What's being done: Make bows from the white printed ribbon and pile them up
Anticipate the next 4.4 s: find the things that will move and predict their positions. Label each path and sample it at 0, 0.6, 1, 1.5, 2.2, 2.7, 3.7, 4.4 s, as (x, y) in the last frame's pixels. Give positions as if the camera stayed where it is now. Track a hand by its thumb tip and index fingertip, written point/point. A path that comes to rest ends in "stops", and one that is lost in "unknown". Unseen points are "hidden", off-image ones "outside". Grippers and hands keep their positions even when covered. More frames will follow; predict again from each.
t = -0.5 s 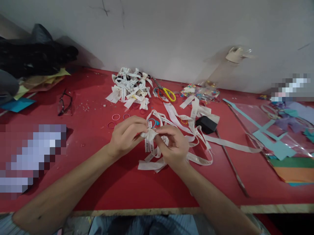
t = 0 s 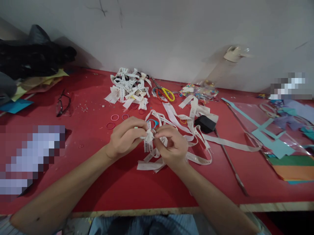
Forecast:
white printed ribbon bow with elastic band: (149, 136) (149, 134) (148, 133) (150, 129) (149, 125) (148, 127) (148, 127) (149, 131)
left hand: (146, 133)/(147, 137) (146, 130)/(150, 129) (143, 130)/(150, 128) (144, 129)/(150, 126) (148, 127)/(148, 120) (149, 129)/(153, 121) (154, 127)/(148, 125) (155, 128)/(150, 131)
right hand: (155, 136)/(154, 139) (156, 136)/(154, 138) (155, 135)/(152, 134) (154, 130)/(155, 125) (154, 132)/(156, 137) (156, 132)/(159, 143) (157, 130)/(157, 140) (156, 129)/(158, 130)

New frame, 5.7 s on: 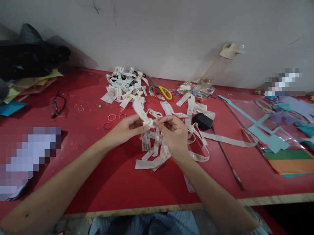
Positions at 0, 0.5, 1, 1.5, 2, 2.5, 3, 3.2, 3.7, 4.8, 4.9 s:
white printed ribbon bow with elastic band: (149, 123) (148, 125) (148, 125) (150, 123) (154, 118) (149, 122) (143, 131) (145, 131) (151, 127) (148, 130) (148, 130)
left hand: (151, 128)/(148, 127) (150, 125)/(148, 129) (150, 132)/(147, 127) (151, 131)/(149, 124) (149, 127)/(149, 122) (148, 119)/(149, 128) (144, 118)/(139, 127) (146, 122)/(140, 131) (149, 128)/(151, 121) (148, 134)/(144, 133) (148, 134)/(145, 132)
right hand: (156, 121)/(159, 123) (155, 122)/(159, 124) (156, 122)/(160, 123) (158, 122)/(161, 125) (162, 123)/(160, 128) (159, 124)/(155, 130) (150, 128)/(153, 131) (151, 127)/(158, 127) (155, 124)/(162, 124) (152, 126)/(158, 125) (153, 125)/(159, 125)

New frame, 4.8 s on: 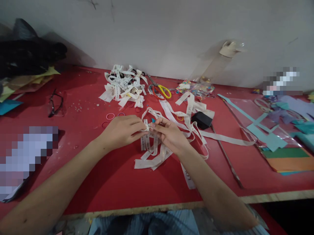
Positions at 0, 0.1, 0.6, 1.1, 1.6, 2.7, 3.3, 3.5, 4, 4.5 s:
white printed ribbon bow with elastic band: (147, 129) (147, 129) (149, 133) (149, 132) (150, 128) (151, 129) (147, 125) (148, 127) (149, 133) (149, 137)
left hand: (147, 133)/(143, 132) (146, 133)/(144, 131) (146, 135)/(147, 137) (147, 136)/(145, 139) (150, 131)/(145, 135) (154, 134)/(150, 137) (149, 128)/(142, 133) (150, 131)/(143, 135) (147, 136)/(143, 138) (149, 141)/(144, 144)
right hand: (151, 124)/(157, 124) (152, 124)/(158, 124) (151, 126)/(156, 125) (152, 125)/(156, 124) (154, 122)/(158, 121) (156, 121)/(158, 121) (154, 121)/(155, 117) (152, 122)/(156, 118) (151, 125)/(157, 124) (150, 130)/(153, 126)

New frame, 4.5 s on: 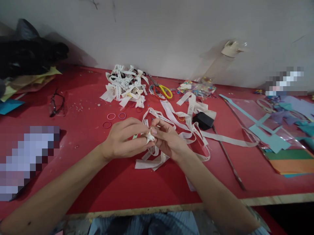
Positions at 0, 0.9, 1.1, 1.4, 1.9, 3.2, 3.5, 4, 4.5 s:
white printed ribbon bow with elastic band: (150, 137) (155, 152) (155, 152) (154, 149) (151, 139) (151, 131) (151, 133) (153, 135) (151, 137)
left hand: (150, 142)/(145, 144) (159, 158)/(147, 158) (161, 159)/(148, 158) (159, 153)/(150, 154) (153, 144)/(147, 145) (154, 137)/(148, 140) (155, 138)/(149, 142) (155, 140)/(149, 143) (156, 143)/(151, 141)
right hand: (151, 130)/(154, 126) (151, 139)/(149, 131) (150, 138)/(149, 131) (150, 135)/(150, 129) (150, 129)/(153, 124) (155, 124)/(158, 123) (154, 125)/(157, 124) (153, 125)/(156, 124) (151, 126)/(155, 126)

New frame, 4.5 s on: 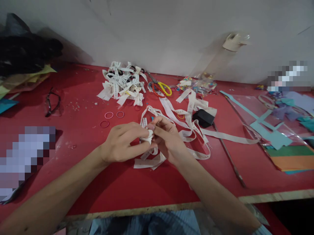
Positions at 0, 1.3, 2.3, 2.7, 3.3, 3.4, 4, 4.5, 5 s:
white printed ribbon bow with elastic band: (149, 136) (150, 135) (153, 138) (150, 136) (149, 133) (149, 133) (148, 129) (146, 129) (146, 133)
left hand: (155, 142)/(149, 141) (153, 140)/(148, 145) (152, 140)/(151, 144) (150, 137)/(150, 140) (151, 140)/(147, 144) (150, 138)/(148, 142) (144, 134)/(146, 135) (146, 134)/(146, 135) (148, 137)/(143, 138)
right hand: (149, 125)/(153, 124) (151, 125)/(154, 123) (151, 126)/(154, 125) (151, 125)/(155, 123) (151, 124)/(155, 124) (152, 124)/(154, 124) (150, 126)/(144, 123) stops

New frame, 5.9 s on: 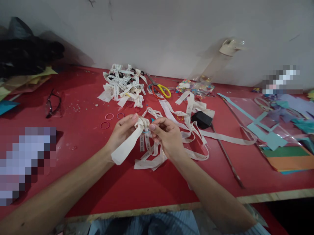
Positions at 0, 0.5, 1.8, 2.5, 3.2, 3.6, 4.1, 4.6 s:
white printed ribbon bow with elastic band: (142, 125) (146, 131) (150, 125) (148, 124) (147, 123) (147, 123) (148, 127) (148, 127)
left hand: (140, 115)/(141, 126) (150, 136)/(147, 137) (151, 133)/(151, 134) (146, 127)/(149, 129) (146, 126)/(149, 127) (145, 127)/(149, 128) (149, 133)/(149, 135) (151, 134)/(151, 136)
right hand: (149, 125)/(152, 126) (150, 124)/(152, 125) (155, 119)/(156, 119) (155, 120)/(154, 120) (154, 123)/(150, 120) (152, 123)/(150, 118) (153, 125)/(149, 124) (152, 123)/(150, 122)

